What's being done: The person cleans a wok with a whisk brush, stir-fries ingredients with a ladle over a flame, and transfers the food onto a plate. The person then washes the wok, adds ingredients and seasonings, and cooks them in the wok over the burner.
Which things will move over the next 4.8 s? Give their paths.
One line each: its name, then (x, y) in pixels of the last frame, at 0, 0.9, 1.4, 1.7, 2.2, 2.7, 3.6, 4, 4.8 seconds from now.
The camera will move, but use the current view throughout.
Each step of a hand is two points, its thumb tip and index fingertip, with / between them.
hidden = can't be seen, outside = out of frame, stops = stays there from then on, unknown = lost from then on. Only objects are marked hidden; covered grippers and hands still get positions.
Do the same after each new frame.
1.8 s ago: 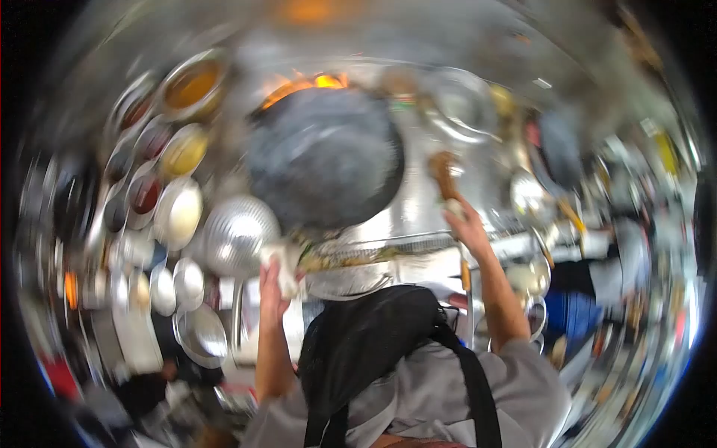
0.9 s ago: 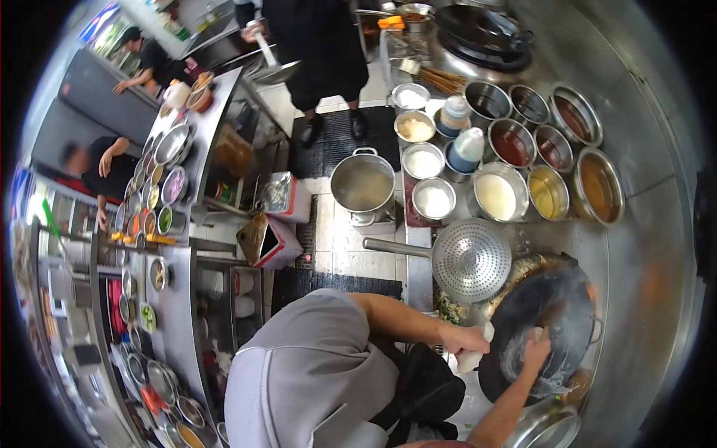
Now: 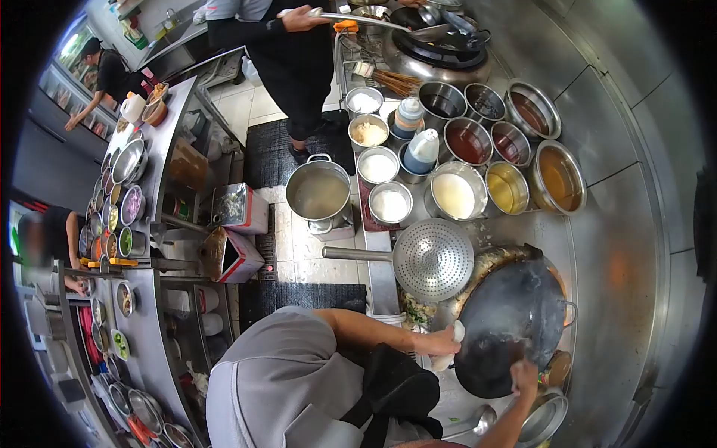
black wok: (510, 328) (507, 324) (507, 323) (513, 331) (502, 348) (526, 375) (510, 339) (501, 394) (511, 329)
bamboo whisk brush: (520, 361) (493, 377) (530, 329) (482, 350) (421, 444) (532, 422) outside (470, 426) (515, 374)
white cloth: (448, 345) (455, 339) (451, 342) (446, 346) (434, 365) (438, 391) (443, 351) (425, 363) (425, 324)
left hand: (461, 347)/(451, 333) (457, 354)/(454, 339) (457, 351)/(448, 333) (460, 351)/(459, 338) (449, 368)/(447, 362) (438, 399)/(452, 382) (451, 355)/(454, 343) (417, 374)/(435, 351) (440, 324)/(434, 311)
right hand: (514, 365)/(522, 356) (489, 374)/(491, 363) (515, 337)/(524, 328) (480, 367)/(492, 354) (404, 446)/outside (520, 432)/(520, 422) (423, 446)/outside (475, 404)/(496, 401) (511, 385)/(522, 377)

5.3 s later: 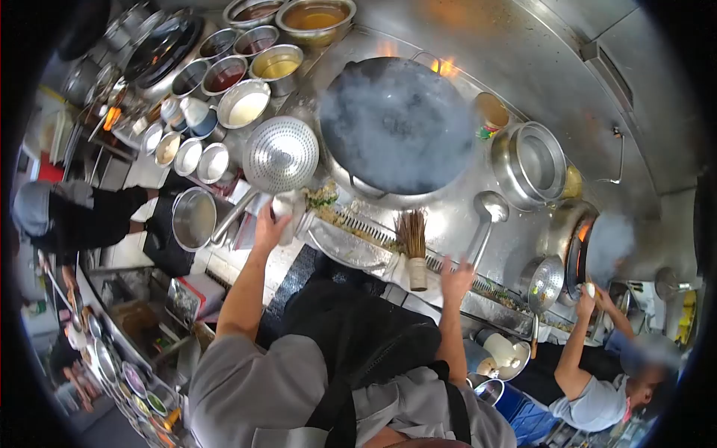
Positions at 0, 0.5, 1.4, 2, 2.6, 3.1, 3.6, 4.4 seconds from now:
long steel ladle with wooden handle: (482, 246) (487, 224) (343, 60) (408, 169) (404, 217) (456, 180) (503, 221) (454, 153)
small steel ingredient bowl: (204, 439) (204, 439) (204, 439) (204, 439) (210, 436) (304, 211) (427, 61) (171, 343)
left hand: (289, 217)/(271, 201) (252, 274)/(247, 275) (240, 298)/(243, 298) (225, 350)/(219, 352) (214, 439)/(214, 438) (291, 241)/(285, 230) (393, 73)/(403, 58) (192, 343)/(193, 353)
right hand: (447, 261)/(461, 255) (480, 228)/(494, 215) (345, 86)/(352, 71) (429, 209)/(430, 196) (396, 224)/(409, 231) (455, 240)/(466, 215) (525, 279)/(523, 256) (451, 198)/(461, 176)

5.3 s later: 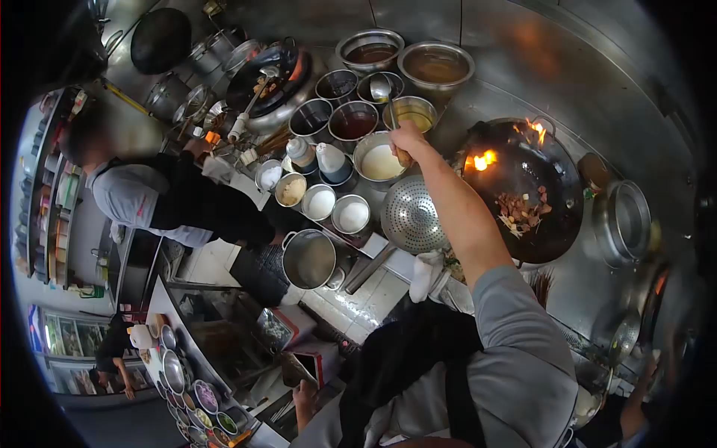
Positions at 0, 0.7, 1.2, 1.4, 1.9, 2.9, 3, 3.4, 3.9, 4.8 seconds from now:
long steel ladle with wooden handle: (392, 118) (559, 212) (586, 279) (601, 300) (554, 242) (584, 265) (572, 256) (384, 300) (322, 302) (342, 327)
left hand: (303, 378)/(305, 380) (411, 327)/(403, 315) (520, 270)/(517, 266) (526, 272)/(523, 268) (521, 273)/(524, 265) (515, 275)/(519, 271) (507, 292)/(512, 286) (379, 366)/(378, 362) (292, 394)/(291, 391) (298, 362)/(297, 357)
right hand: (390, 135)/(390, 139) (562, 252)/(563, 228) (603, 321)/(598, 300) (619, 350)/(619, 325) (547, 272)/(556, 257) (579, 321)/(590, 299) (564, 325)/(576, 303) (423, 350)/(421, 324) (335, 323)/(337, 305) (374, 346)/(367, 339)

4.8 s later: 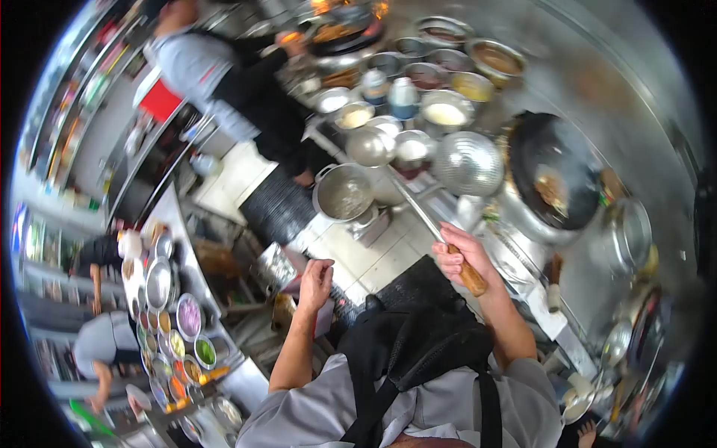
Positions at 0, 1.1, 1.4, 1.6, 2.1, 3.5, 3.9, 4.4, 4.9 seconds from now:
long steel ladle with wooden handle: (417, 207) (541, 125) (430, 64) (410, 67) (416, 57) (598, 204) (485, 74) (425, 58) (424, 57)
wide sauce squeeze bottle with white top: (403, 99) (403, 99) (403, 99) (404, 100) (401, 88) (477, 136) (400, 89) (401, 100) (401, 100)
left hand: (330, 269)/(330, 263) (420, 128)/(406, 111) (415, 112)/(385, 91) (416, 109)/(387, 91) (417, 90)/(386, 77) (498, 141)/(480, 113) (418, 91)/(384, 79) (408, 133)/(385, 119) (372, 92)/(349, 85)
right hand: (445, 231)/(437, 227) (549, 172)/(553, 156) (444, 85)/(445, 77) (420, 80)/(422, 72) (426, 73)/(428, 67) (597, 269)/(605, 246) (496, 106)/(499, 93) (430, 69)/(434, 65) (429, 70)/(432, 66)

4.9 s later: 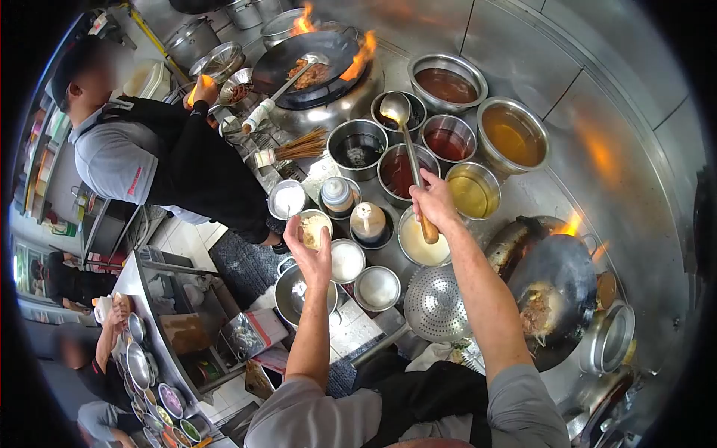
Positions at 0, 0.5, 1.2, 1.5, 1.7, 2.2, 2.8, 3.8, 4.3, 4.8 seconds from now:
long steel ladle with wooden handle: (411, 159) (406, 165) (539, 261) (553, 366) (548, 379) (562, 392) (542, 365) (539, 408) (545, 370) (553, 366)
dark sauce squeeze bottle with grey cap: (337, 196) (337, 196) (335, 190) (335, 215) (477, 311) (497, 372) (352, 341) (335, 199) stops
left hand: (325, 230)/(293, 218) (323, 222)/(294, 211) (354, 196)/(327, 184) (353, 207)/(313, 185) (498, 319)/(496, 280) (516, 380)/(506, 331) (365, 335)/(336, 306) (337, 221)/(304, 207) (499, 412)/(517, 401) (503, 402)/(523, 386)
right hand: (413, 190)/(421, 171) (404, 195)/(414, 177) (547, 328)/(549, 302) (529, 414)/(544, 398) (527, 424)/(541, 409) (540, 425)/(554, 411) (524, 403)/(536, 389) outside/(540, 436) (530, 392)/(541, 379) (546, 393)/(556, 379)

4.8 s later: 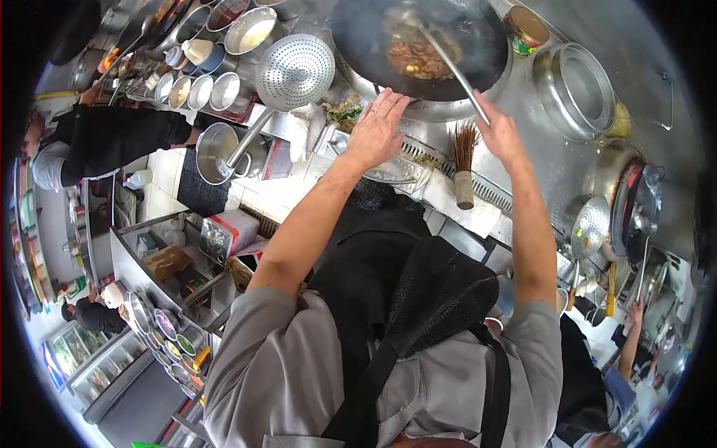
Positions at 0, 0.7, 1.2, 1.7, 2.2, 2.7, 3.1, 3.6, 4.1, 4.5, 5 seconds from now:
long steel ladle with wooden handle: (454, 73) (496, 98) (158, 202) (150, 250) (138, 250) (145, 245) (137, 236) (117, 209) (115, 193) (116, 186) (118, 197)
small metal seasoning spoon: hidden hidden hidden hidden (149, 99) (162, 98) (173, 97) (176, 96) (163, 100) (195, 95) (199, 97)
left hand: (401, 136)/(405, 98) (419, 135)/(417, 85) (112, 226)/(131, 230) (129, 289)/(140, 286) (122, 282)/(134, 279) (126, 281)/(138, 278) (116, 277)/(130, 274) (98, 242)/(110, 239) (96, 217)/(107, 216) (94, 216)/(106, 213) (98, 224)/(110, 219)
right hand: (479, 119)/(478, 94) (503, 163)/(506, 135) (286, 99)/(288, 73) (151, 115)/(162, 92) (146, 100)/(149, 95) (152, 87)/(156, 85) (173, 90)/(180, 90) (180, 83)/(185, 85) (173, 81)/(176, 84) (196, 78)/(203, 79) (205, 81)/(209, 85)

